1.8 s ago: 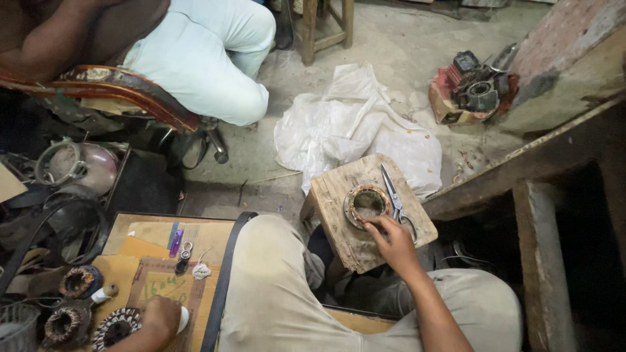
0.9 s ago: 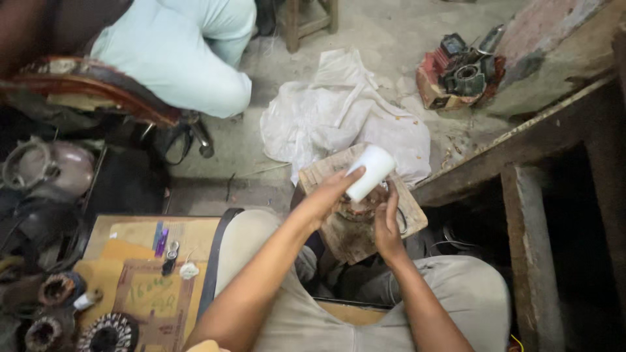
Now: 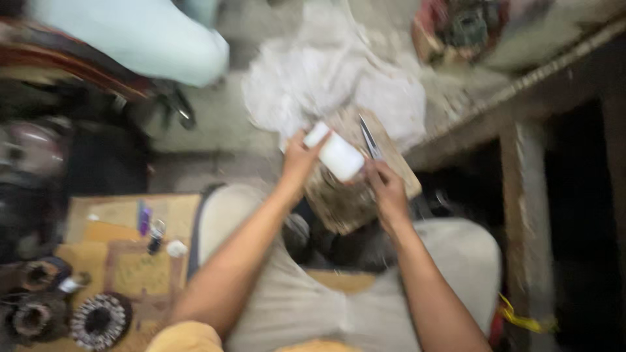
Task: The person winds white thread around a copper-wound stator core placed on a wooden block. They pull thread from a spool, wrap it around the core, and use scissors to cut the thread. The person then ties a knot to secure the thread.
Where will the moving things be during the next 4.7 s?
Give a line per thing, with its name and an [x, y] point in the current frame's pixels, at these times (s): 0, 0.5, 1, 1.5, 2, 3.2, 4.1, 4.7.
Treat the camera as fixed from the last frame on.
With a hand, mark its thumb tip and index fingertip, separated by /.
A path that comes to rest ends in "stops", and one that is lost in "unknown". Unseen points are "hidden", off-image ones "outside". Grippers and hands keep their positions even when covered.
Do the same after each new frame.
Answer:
white thread spool: [337, 154] [326, 143] [339, 168] [310, 147] [276, 115] [295, 132] [353, 170] [373, 159]
length of white thread: hidden hidden hidden [406, 177] [429, 183] [389, 177] [402, 186] [371, 177]
left hand: [328, 128]/[322, 126] [305, 120]/[312, 124] [330, 132]/[339, 142] [295, 113]/[290, 125] [242, 100]/[265, 105] [265, 107]/[283, 114] [337, 141]/[338, 149] [331, 137]/[335, 164]
right hand: [368, 165]/[360, 171] [357, 172]/[360, 165] [344, 188]/[343, 177] [450, 157]/[430, 164] [495, 164]/[477, 194] [448, 163]/[451, 164] [386, 189]/[357, 176] [440, 165]/[379, 160]

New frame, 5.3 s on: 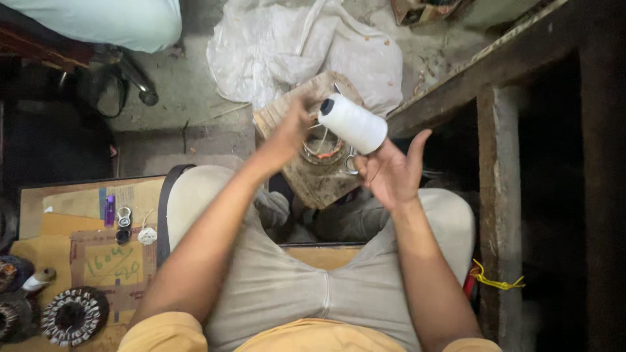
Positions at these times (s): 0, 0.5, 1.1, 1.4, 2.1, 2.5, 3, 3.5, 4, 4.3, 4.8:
white thread spool: [353, 123] [366, 134] [389, 108] [369, 127] [353, 137] [387, 126] [365, 138] [363, 145] [349, 134] [352, 135] [346, 133]
length of white thread: [321, 142] [309, 119] [224, 119] [284, 150] [280, 153] [238, 144] [320, 160] [313, 161] [306, 164] [302, 165] [313, 164]
left hand: [312, 115]/[315, 97] [294, 104]/[302, 113] [114, 78]/[141, 79] [270, 104]/[277, 77] [275, 89]/[272, 109] [161, 66]/[183, 92] [311, 113]/[328, 115] [300, 103]/[301, 106] [343, 124]/[356, 120] [333, 104]/[338, 123] [347, 151]/[358, 127]
right hand: [433, 136]/[360, 126] [446, 128]/[372, 131] [458, 122]/[394, 113] [441, 122]/[374, 119] [424, 135]/[362, 138] [457, 130]/[392, 126] [434, 130]/[371, 133] [427, 130]/[368, 132] [428, 127]/[356, 132] [434, 121]/[361, 132] [431, 118]/[352, 126]

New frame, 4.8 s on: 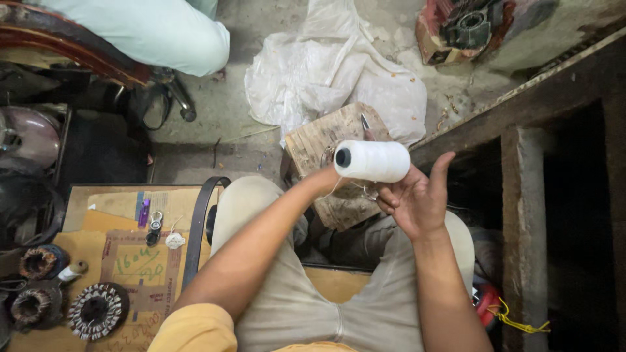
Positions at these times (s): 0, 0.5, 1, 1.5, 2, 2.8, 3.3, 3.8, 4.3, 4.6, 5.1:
white thread spool: [373, 161] [396, 157] [416, 154] [412, 151] [402, 151] [399, 153] [397, 149] [398, 143] [393, 143] [383, 144] [387, 150]
length of white thread: [335, 188] [315, 179] [290, 172] [304, 174] [310, 174] [307, 174] [307, 172] [304, 171] [310, 173] [346, 182] [367, 177]
left hand: [371, 179]/[382, 156] [329, 115]/[323, 135] [227, 71]/[232, 97] [275, 128]/[283, 97] [330, 123]/[331, 134] [253, 82]/[263, 99] [241, 71]/[258, 79] [241, 74]/[255, 89] [256, 94]/[250, 108] [354, 174]/[337, 116] [362, 178]/[360, 176]
right hand: [457, 155]/[379, 156] [478, 161]/[405, 156] [490, 166]/[425, 154] [483, 165]/[419, 152] [469, 163]/[407, 152] [437, 161]/[408, 159] [411, 160]/[400, 153] [403, 161]/[396, 152] [402, 158]/[393, 153] [402, 163]/[387, 155] [391, 167]/[387, 160]

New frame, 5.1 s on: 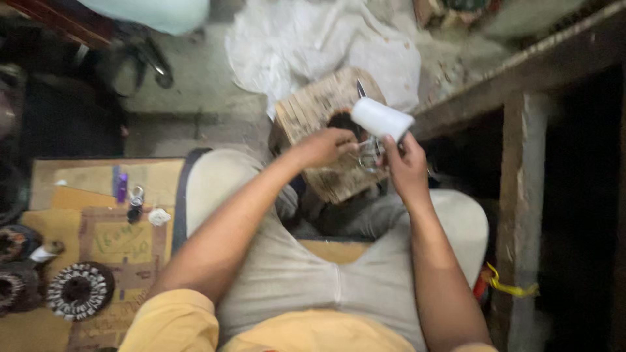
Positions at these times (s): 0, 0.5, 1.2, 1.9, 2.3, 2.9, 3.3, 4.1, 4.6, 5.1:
white thread spool: [381, 119] [360, 128] [347, 126] stops
metal scissors: [371, 140] [371, 140] [371, 140] [371, 140] [377, 126] [391, 127] [400, 128] [353, 196] [332, 175] [329, 166]
length of white thread: [360, 149] [355, 151] [349, 153] [346, 152] [343, 153] [345, 152] [346, 151] [309, 150] [304, 150] [302, 151]
left hand: [355, 149]/[352, 148] [345, 155]/[344, 151] [332, 150]/[333, 147] [322, 149]/[328, 147] [321, 150]/[329, 149] [321, 150]/[328, 147] [326, 152]/[327, 148] [271, 137]/[279, 143] [264, 144]/[273, 150] [262, 152]/[275, 156]
right hand: [385, 137]/[381, 130] [349, 144]/[364, 141] [379, 131]/[383, 131] [393, 143]/[399, 139] [377, 141]/[389, 137] [389, 159]/[404, 145] [411, 147]/[403, 146] [368, 225]/[362, 237] [344, 191]/[341, 206] [345, 180]/[337, 196]

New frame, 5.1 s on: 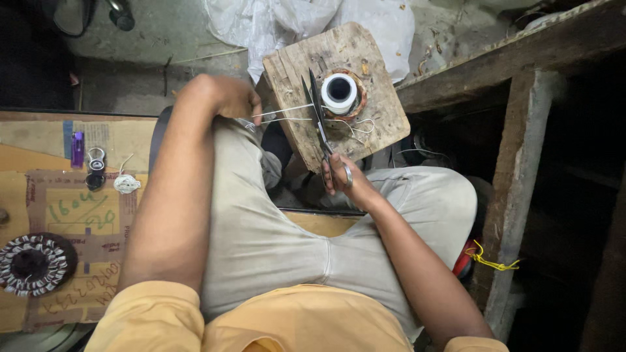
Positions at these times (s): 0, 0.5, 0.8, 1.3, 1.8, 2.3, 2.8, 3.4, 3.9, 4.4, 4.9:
white thread spool: [338, 92] [338, 92] [338, 92] [336, 84] [334, 75] [555, 125] [337, 125] [266, 121] [134, 187] stops
metal scissors: [324, 140] [362, 128] [387, 98] [379, 86] [376, 77] stops
length of white thread: [289, 119] [288, 119] [297, 121] [347, 123] [331, 123] [449, 179] hidden hidden [330, 121] [289, 123] [316, 123]
left hand: [243, 120]/[257, 124] [254, 94]/[254, 88] [274, 72]/[281, 66] [352, 95]/[327, 66] [350, 89]/[325, 62] [509, 96]/[514, 87] [514, 137]/[522, 125] [426, 104]/[436, 98] [348, 82]/[350, 74] [189, 38]/[152, 17] [302, 132]/[285, 103]
right hand: [336, 153]/[326, 170] [352, 156]/[357, 153] [377, 123]/[397, 122] [380, 117]/[387, 108] [365, 113]/[373, 92] [526, 130]/[575, 126] [347, 139]/[334, 108] [291, 132]/[273, 100] [384, 109]/[383, 99] [336, 134]/[340, 121] [342, 126]/[346, 120]

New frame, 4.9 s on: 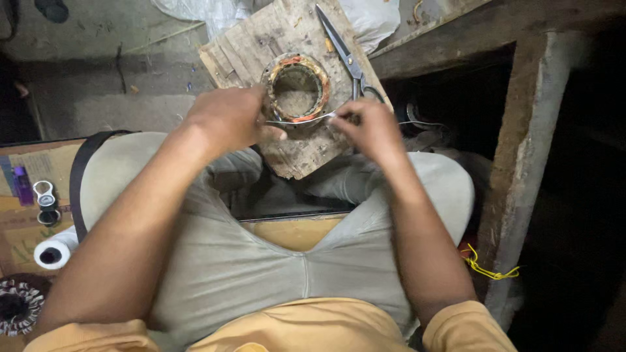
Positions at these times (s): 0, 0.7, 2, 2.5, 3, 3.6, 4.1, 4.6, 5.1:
length of white thread: [298, 121] [331, 112] [318, 70] [331, 97] stops
left hand: [280, 138]/[258, 99] [333, 135]/[324, 96] [277, 54]/[265, 25] [345, 107]/[334, 97] [327, 100]/[321, 93] [327, 92]/[318, 83] [326, 91]/[317, 81] [325, 94]/[318, 84] [325, 96]/[317, 86]
right hand: [333, 122]/[338, 113] [342, 121]/[340, 120] [365, 86]/[362, 96] [341, 100]/[346, 105] [355, 122]/[354, 110] [342, 117]/[343, 108] [358, 118]/[363, 111] [354, 114]/[359, 108] [352, 118]/[360, 112]

